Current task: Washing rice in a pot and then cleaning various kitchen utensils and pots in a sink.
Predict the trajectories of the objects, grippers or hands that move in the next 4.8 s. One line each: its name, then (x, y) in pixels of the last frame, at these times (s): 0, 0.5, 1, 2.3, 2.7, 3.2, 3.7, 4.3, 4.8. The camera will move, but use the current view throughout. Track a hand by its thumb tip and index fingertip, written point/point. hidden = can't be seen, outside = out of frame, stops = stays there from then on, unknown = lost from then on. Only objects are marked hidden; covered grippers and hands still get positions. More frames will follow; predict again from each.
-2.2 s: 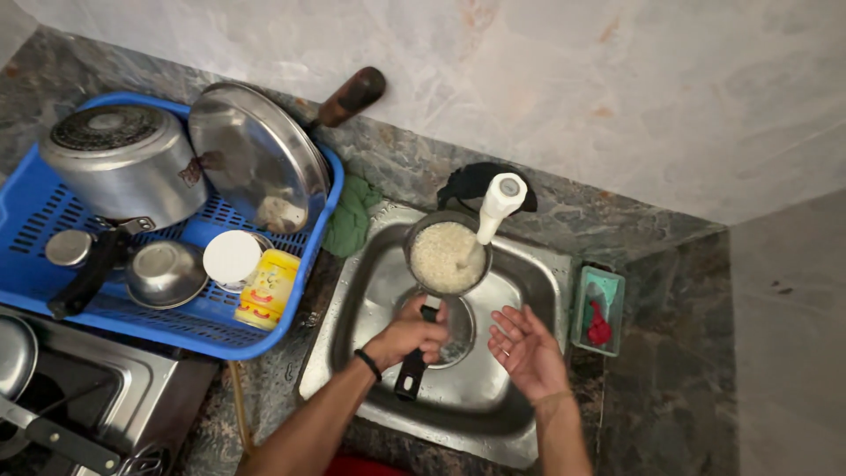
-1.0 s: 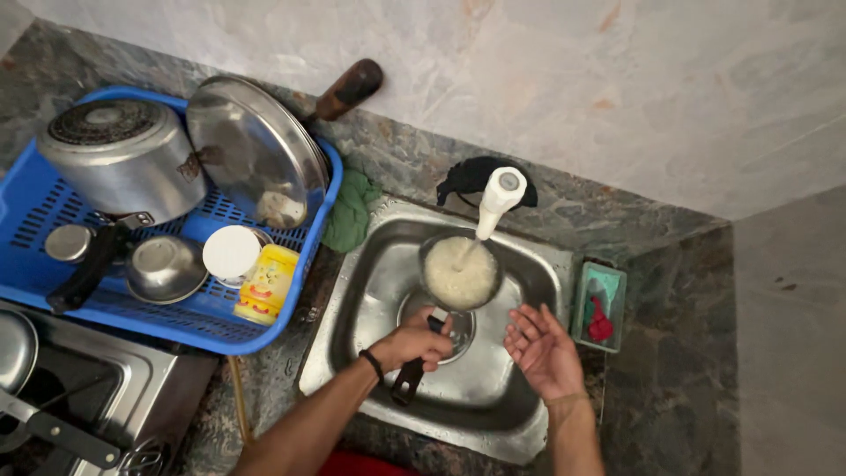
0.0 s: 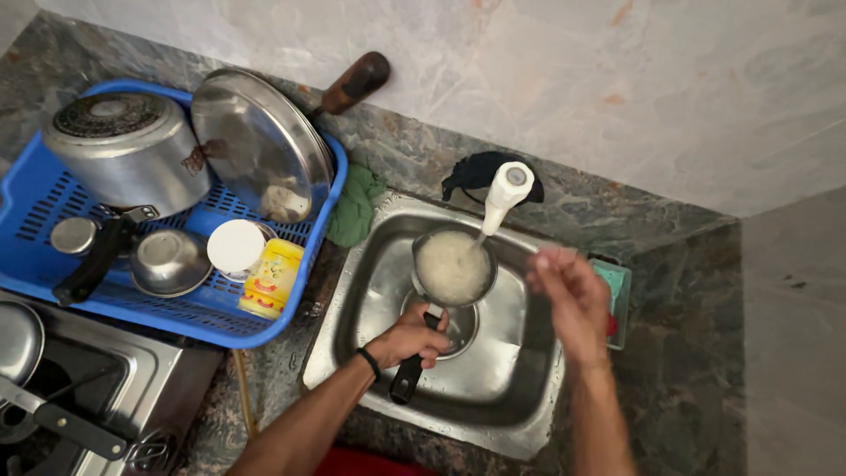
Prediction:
small black saucepan: (453, 267) (440, 256) (451, 262) (469, 277) (473, 300) (486, 345) (499, 372) stops
left hand: (446, 347)/(441, 325) (438, 338)/(430, 320) (444, 348)/(437, 327) (458, 364)/(452, 342) (454, 390)/(449, 368) (447, 433)/(448, 404) (454, 462)/(453, 433) (456, 459)/(452, 433) (455, 452)/(450, 427)
right hand: (541, 266)/(540, 259) (491, 188)/(515, 188) (514, 203)/(500, 172) (496, 206)/(522, 184) (492, 183)/(530, 191) (494, 180)/(528, 188) (493, 180)/(529, 191) (494, 183)/(529, 195) (495, 183)/(530, 201)

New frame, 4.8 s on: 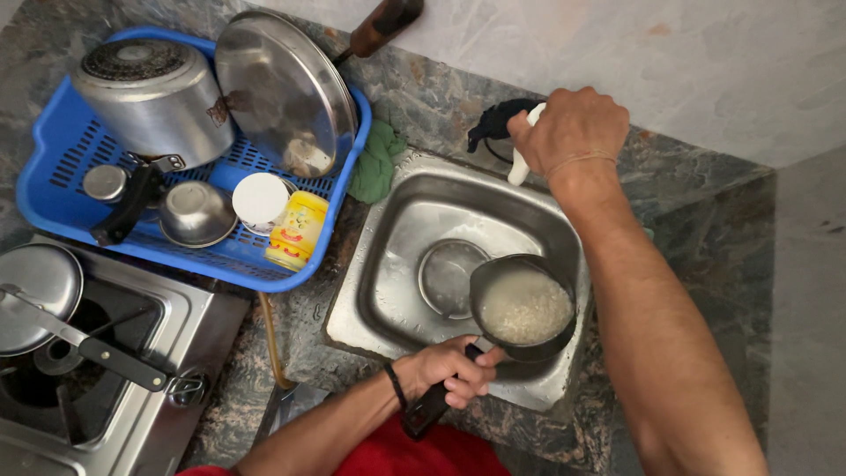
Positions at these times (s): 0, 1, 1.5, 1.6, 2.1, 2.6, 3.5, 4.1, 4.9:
small black saucepan: (524, 307) (532, 303) (533, 302) (533, 301) (533, 299) (534, 299) (533, 301) (511, 279) (484, 255)
left hand: (480, 385)/(474, 362) (490, 382)/(478, 358) (489, 382)/(477, 357) (490, 382)/(477, 356) (489, 381)/(477, 354) (490, 379)/(478, 354) (481, 397)/(479, 370) (472, 376)/(467, 352) (449, 344)/(440, 334)

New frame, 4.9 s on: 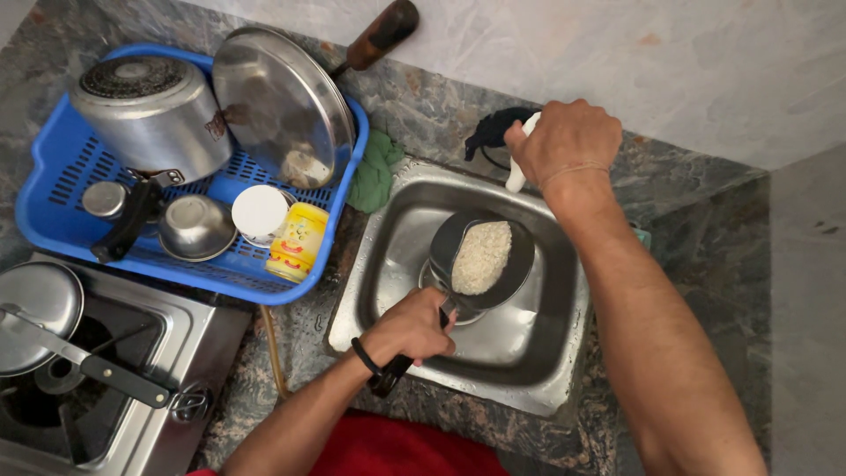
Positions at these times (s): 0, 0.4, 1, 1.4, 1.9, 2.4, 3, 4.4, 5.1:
small black saucepan: (482, 259) (485, 256) (492, 255) (497, 255) (503, 256) (507, 257) (507, 257) (501, 253) (480, 256)
left hand: (448, 348)/(439, 338) (443, 342)/(437, 340) (437, 338)/(441, 336) (441, 334)/(444, 329) (444, 336)/(449, 332) (446, 338)/(452, 332) (446, 336)/(449, 333) (438, 334)/(443, 330) (456, 344)/(456, 316)

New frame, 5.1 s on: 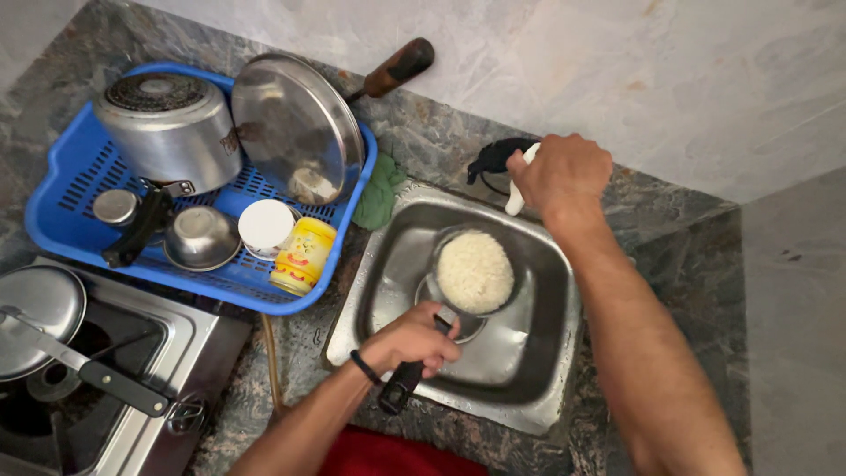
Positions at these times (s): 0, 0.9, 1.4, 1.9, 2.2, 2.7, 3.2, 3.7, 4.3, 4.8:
small black saucepan: (477, 272) (379, 377) (314, 432) outside outside outside outside (219, 455) (394, 355) (413, 341)
aluminium pressure cooker: (169, 134) (169, 134) (149, 136) (160, 94) (362, 340) outside outside outside outside outside
left hand: (454, 357)/(454, 331) (369, 469)/(373, 449) unknown
right hand: (513, 156)/(546, 171) (214, 258)/(219, 241) (96, 213)/(94, 218) (175, 283)/(174, 260) (413, 465)/(413, 431) outside outside outside/(378, 444) outside (451, 467)/outside

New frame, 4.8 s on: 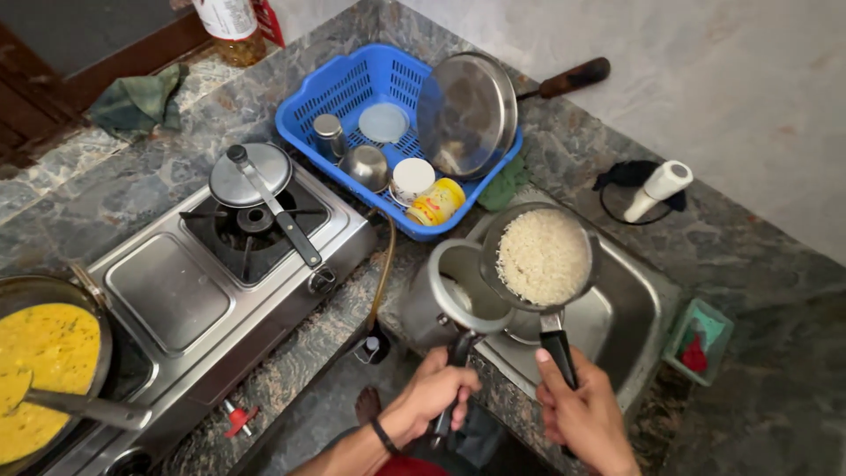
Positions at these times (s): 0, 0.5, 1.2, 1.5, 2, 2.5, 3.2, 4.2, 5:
small black saucepan: (541, 257) (531, 254) (538, 245) (526, 246) (512, 245) (513, 247) (515, 258) (571, 281) (565, 271)
aluminium pressure cooker: (456, 294) (485, 282) (471, 275) (463, 274) (458, 269) (456, 270) (456, 277) (427, 301) (427, 303)
left hand: (478, 382)/(466, 381) (500, 368)/(489, 361) (481, 372)/(472, 361) (479, 369)/(468, 362) (477, 367)/(466, 361) (477, 362)/(468, 356) (469, 374)/(462, 365) (391, 415)/(391, 386) (392, 395)/(393, 371)
right hand: (539, 359)/(540, 378) (553, 355)/(567, 339) (556, 353)/(574, 334) (553, 352)/(569, 331) (547, 346)/(558, 325) (550, 348)/(566, 324) (545, 362)/(556, 340) (574, 350)/(561, 363) (551, 337)/(542, 352)

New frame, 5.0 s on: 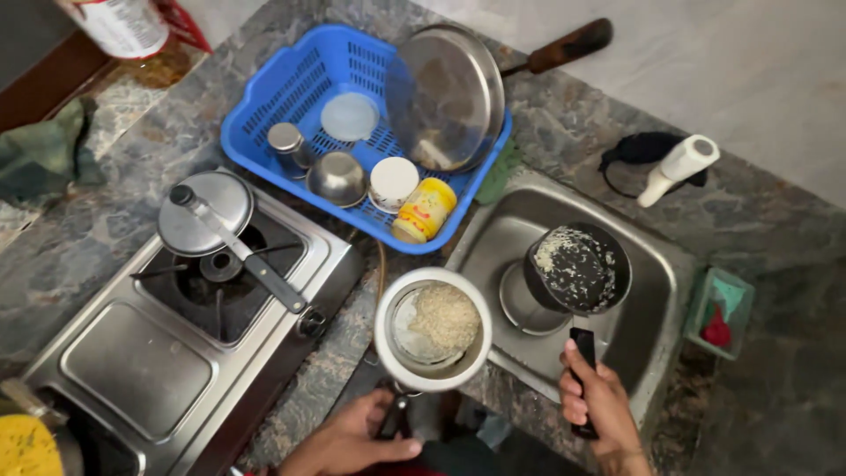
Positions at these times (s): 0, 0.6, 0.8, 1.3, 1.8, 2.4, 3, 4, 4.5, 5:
small black saucepan: (578, 270) (629, 261) (649, 254) (652, 253) (631, 265) (623, 263) (616, 264) (610, 252) (595, 250) (597, 264)
aluminium pressure cooker: (432, 329) (372, 287) (372, 287) (372, 287) (372, 287) (372, 287) (372, 287) (372, 287) (372, 287) (449, 315)
white plastic tap: (685, 164) (704, 152) (644, 188) hidden hidden hidden hidden hidden (726, 152) (726, 152)
left hand: (412, 446)/(408, 408) (714, 174)/(753, 123) (715, 156)/(691, 150) (708, 158)/(692, 149) (706, 160)/(685, 148) (702, 158)/(682, 150) (694, 157)/(678, 152) (671, 187)/(677, 171) (501, 277)/(474, 234) (434, 441)/(429, 429)
right hand: (572, 346)/(565, 363) (592, 316)/(591, 329) (604, 302)/(602, 313) (610, 303)/(607, 313) (603, 313)/(604, 325) (597, 321)/(601, 332) (606, 325)/(612, 338) (580, 323)/(591, 319) (596, 353)/(605, 348) (590, 406)/(603, 401)

